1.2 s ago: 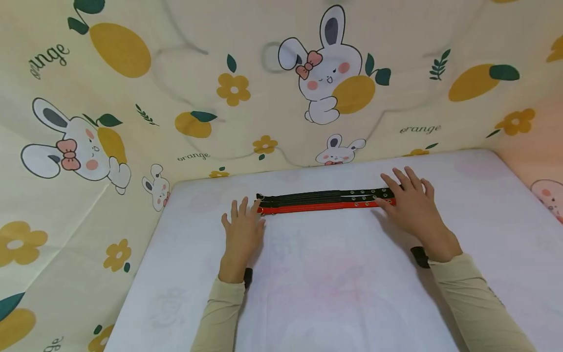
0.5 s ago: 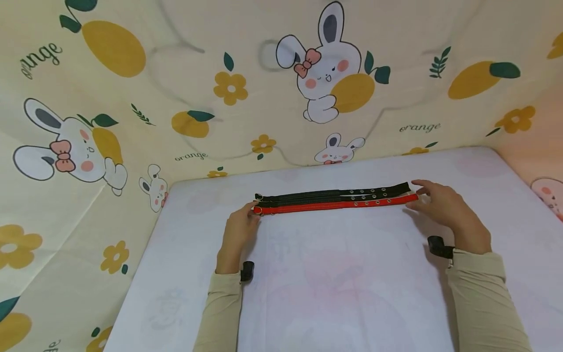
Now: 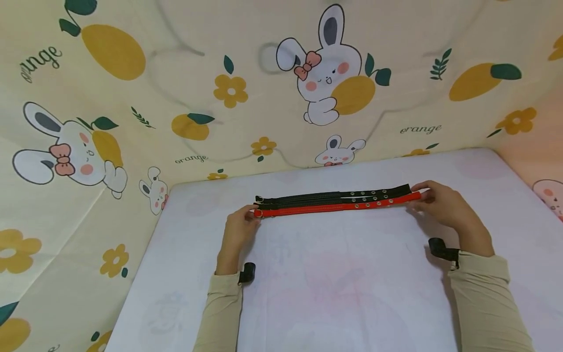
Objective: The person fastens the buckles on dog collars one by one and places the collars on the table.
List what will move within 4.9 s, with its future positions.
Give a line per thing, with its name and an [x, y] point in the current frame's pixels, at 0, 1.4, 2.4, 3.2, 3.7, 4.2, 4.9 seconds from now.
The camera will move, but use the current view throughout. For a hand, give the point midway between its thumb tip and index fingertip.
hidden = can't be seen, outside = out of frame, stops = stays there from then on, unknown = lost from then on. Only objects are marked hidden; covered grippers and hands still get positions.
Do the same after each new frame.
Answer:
red dog collar: [334, 207] [328, 210] [333, 219] [330, 224] [328, 229] stops
left hand: [264, 213] [278, 196] [290, 194] [297, 193] [305, 193] [309, 195] [311, 196]
right hand: [415, 198] [384, 176] [365, 171] [347, 182] [335, 193] [330, 198] [327, 200]

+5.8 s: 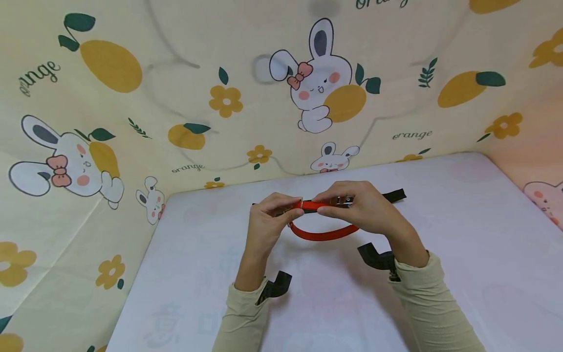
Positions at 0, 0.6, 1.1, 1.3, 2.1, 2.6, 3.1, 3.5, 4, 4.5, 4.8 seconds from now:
red dog collar: [323, 236] [318, 231] stops
left hand: [307, 205] [299, 199] [294, 196] [296, 197] [306, 203] [311, 206] [312, 206] [310, 204] [311, 205] stops
right hand: [321, 208] [324, 207] [332, 201] [332, 200] [327, 204] [324, 208] [322, 208] stops

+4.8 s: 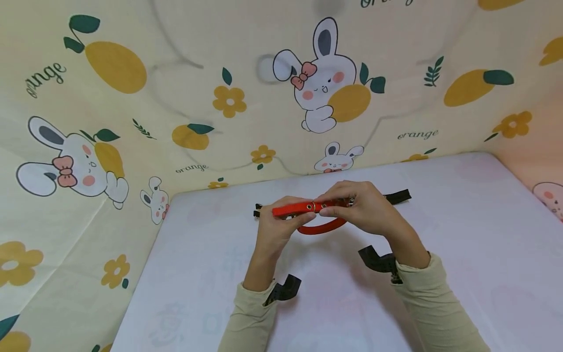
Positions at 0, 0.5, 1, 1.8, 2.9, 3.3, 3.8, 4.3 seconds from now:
red dog collar: [321, 229] [317, 226] [318, 228] [315, 230] [321, 240] [322, 237] [319, 237] [316, 237]
left hand: [318, 208] [308, 201] [312, 202] [304, 199] [317, 204] [318, 205] [314, 202] [313, 201]
right hand: [323, 209] [327, 204] [327, 202] [326, 200] [324, 197] [326, 191] [320, 203] [319, 207]

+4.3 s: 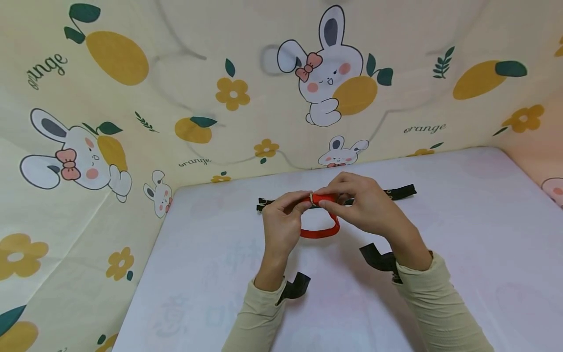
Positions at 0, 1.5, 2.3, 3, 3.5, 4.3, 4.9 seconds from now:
red dog collar: [320, 233] [323, 226] [331, 224] [333, 223] [331, 220] [333, 227] [335, 222]
left hand: [317, 197] [308, 191] [300, 188] [298, 186] [317, 194] [311, 193] [310, 192]
right hand: [323, 202] [325, 198] [329, 195] stops

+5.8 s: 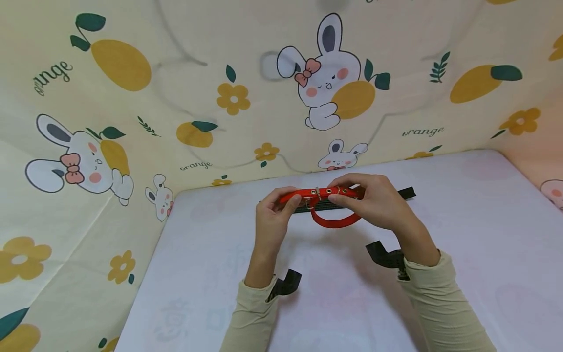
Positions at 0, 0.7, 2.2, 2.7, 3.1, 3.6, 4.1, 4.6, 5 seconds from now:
red dog collar: [336, 223] [334, 229] [330, 228] [327, 226] [324, 220] [321, 214] [322, 216] [318, 220] [325, 229]
left hand: [305, 192] [320, 196] [318, 195] [314, 191] [310, 190] [304, 190] [305, 191] [310, 192] [322, 201]

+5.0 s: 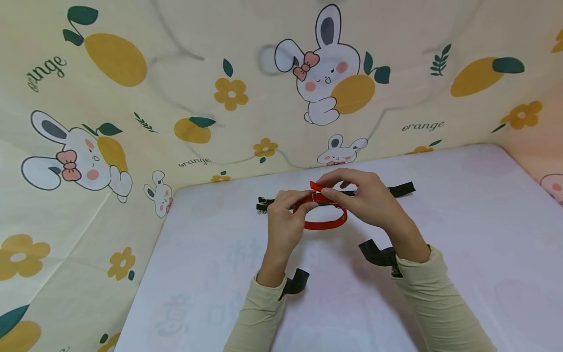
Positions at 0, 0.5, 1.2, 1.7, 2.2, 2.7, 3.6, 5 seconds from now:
left hand: [321, 198] [320, 196] [321, 197] [315, 195] [306, 190] [302, 188] [305, 189] [302, 192]
right hand: [326, 189] [326, 192] [328, 199] [324, 198] [328, 198] [330, 188] [335, 183] [344, 191]

